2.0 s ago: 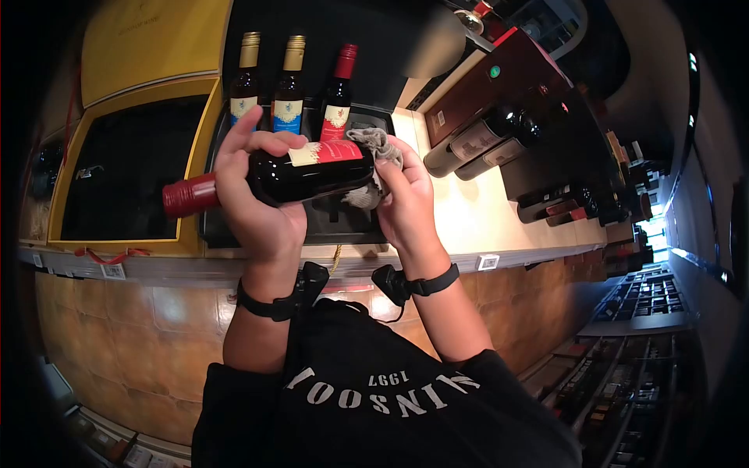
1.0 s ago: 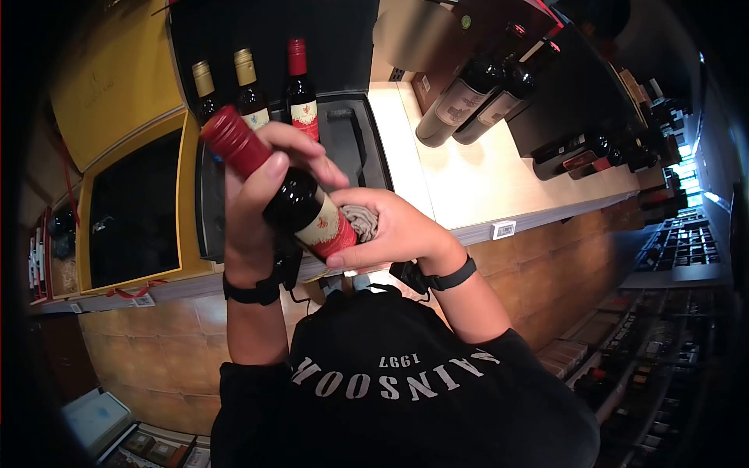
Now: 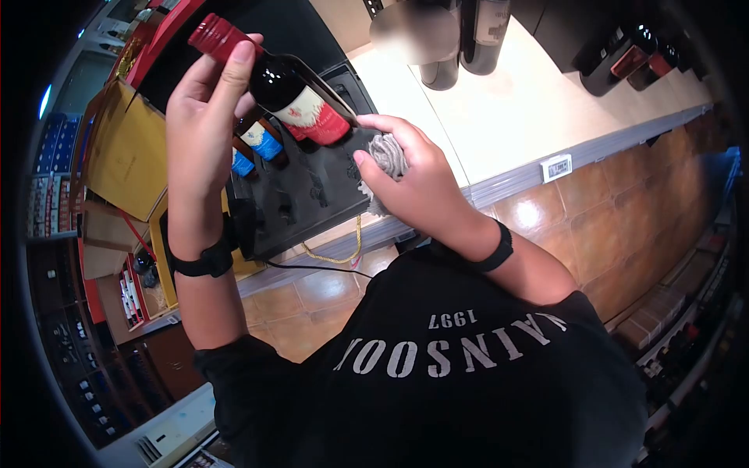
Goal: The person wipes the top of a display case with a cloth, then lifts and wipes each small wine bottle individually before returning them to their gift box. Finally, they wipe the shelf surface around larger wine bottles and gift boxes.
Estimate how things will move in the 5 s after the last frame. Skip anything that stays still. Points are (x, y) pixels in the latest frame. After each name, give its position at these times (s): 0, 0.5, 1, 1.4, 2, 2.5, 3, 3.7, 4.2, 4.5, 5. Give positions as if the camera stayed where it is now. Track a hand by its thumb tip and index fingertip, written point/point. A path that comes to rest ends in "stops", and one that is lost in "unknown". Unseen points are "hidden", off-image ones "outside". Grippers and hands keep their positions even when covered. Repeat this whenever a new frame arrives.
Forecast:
small wine bottle with red cap and red label: (279, 84) (310, 72) (322, 83) (319, 81) stops
grey cleaning cloth: (385, 161) (391, 217) (390, 210) (389, 210) (388, 210) (387, 208) (411, 211) (507, 291) (600, 305) (624, 287) (523, 318)
left hand: (241, 44)/(257, 40) (296, 41)/(294, 47) (316, 54)/(311, 64) (312, 52)/(300, 68) (306, 50)/(283, 69) (304, 48)/(284, 67) (303, 59)/(276, 64) (213, 412)/(189, 407) (141, 374)/(102, 357) (127, 402)/(85, 390) (160, 404)/(110, 398)
right hand: (359, 161)/(366, 120) (384, 220)/(380, 201) (383, 212)/(380, 203) unknown

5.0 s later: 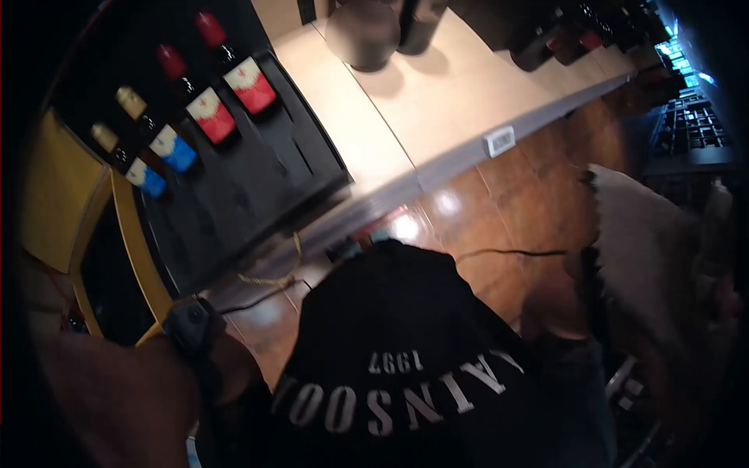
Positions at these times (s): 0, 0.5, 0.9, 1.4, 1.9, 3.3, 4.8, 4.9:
grey cleaning cloth: (661, 257) (641, 326) (615, 317) (503, 269) (602, 274) (634, 136) (604, 60) (611, 61)
right hand: (644, 378)/(672, 336) (670, 407)/(695, 357) (626, 379)/(648, 324) (492, 304)/(539, 238) (606, 279)/(611, 258) (633, 138)/(629, 132) (613, 74)/(608, 68) (619, 74)/(615, 70)

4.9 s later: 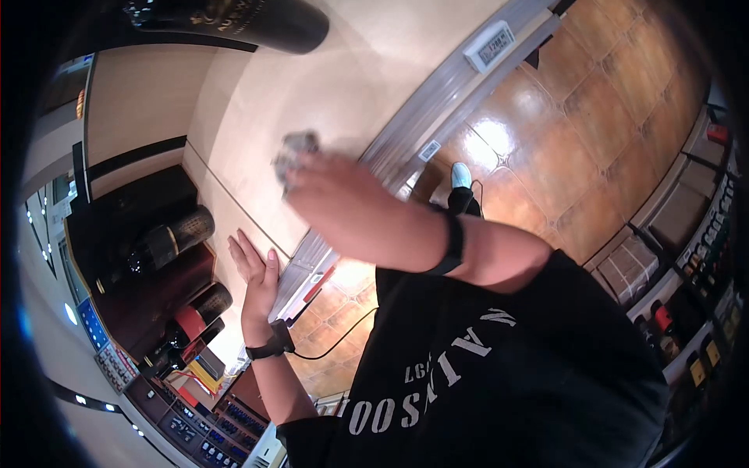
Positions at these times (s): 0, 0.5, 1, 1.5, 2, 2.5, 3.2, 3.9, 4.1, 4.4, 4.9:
grey cleaning cloth: (296, 158) (357, 81) (304, 144) (279, 173) (308, 154) (267, 212) (278, 184) (288, 185) (288, 180) (281, 183) (280, 211)
left hand: (272, 251)/(239, 231) (280, 256)/(238, 232) (285, 259)/(239, 232) stops
right hand: (315, 212)/(305, 202) (343, 139)/(337, 101) (335, 206)/(312, 180) (305, 223)/(277, 200) (335, 181)/(299, 171) (301, 241)/(274, 233) (316, 206)/(288, 202) (321, 214)/(290, 209) (314, 218)/(282, 204) (298, 226)/(276, 207) (305, 231)/(277, 210)

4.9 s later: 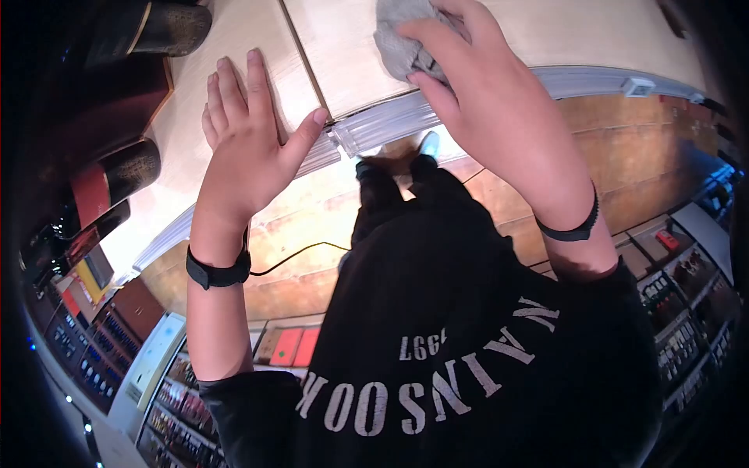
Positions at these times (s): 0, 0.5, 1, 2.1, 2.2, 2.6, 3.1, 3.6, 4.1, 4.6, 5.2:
grey cleaning cloth: (412, 37) (351, 19) outside outside outside outside outside outside outside outside outside
left hand: (322, 118)/(253, 55) (316, 119)/(246, 61) (274, 163)/(230, 100) (286, 172)/(236, 96) stops
right hand: (428, 87)/(408, 34) (378, 39)/(357, 29) outside outside outside outside outside outside outside outside outside

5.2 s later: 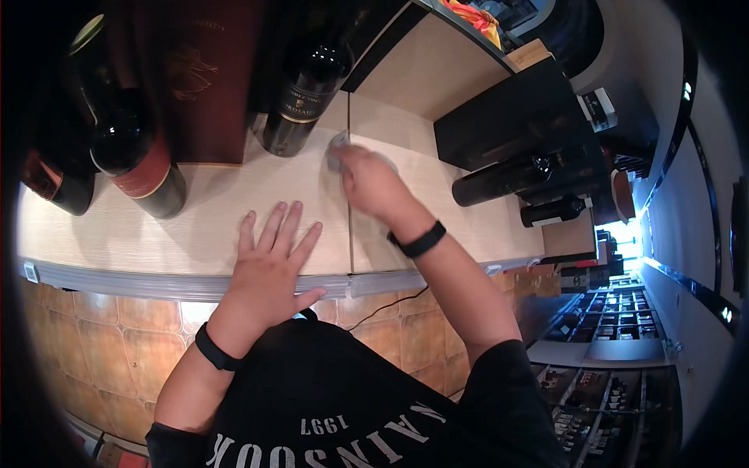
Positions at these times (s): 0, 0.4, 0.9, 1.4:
grey cleaning cloth: (341, 152) (360, 237) (397, 198) (379, 237)
right hand: (348, 170)/(334, 151) (363, 261)/(345, 235) (398, 217)/(394, 193) (388, 257)/(377, 231)

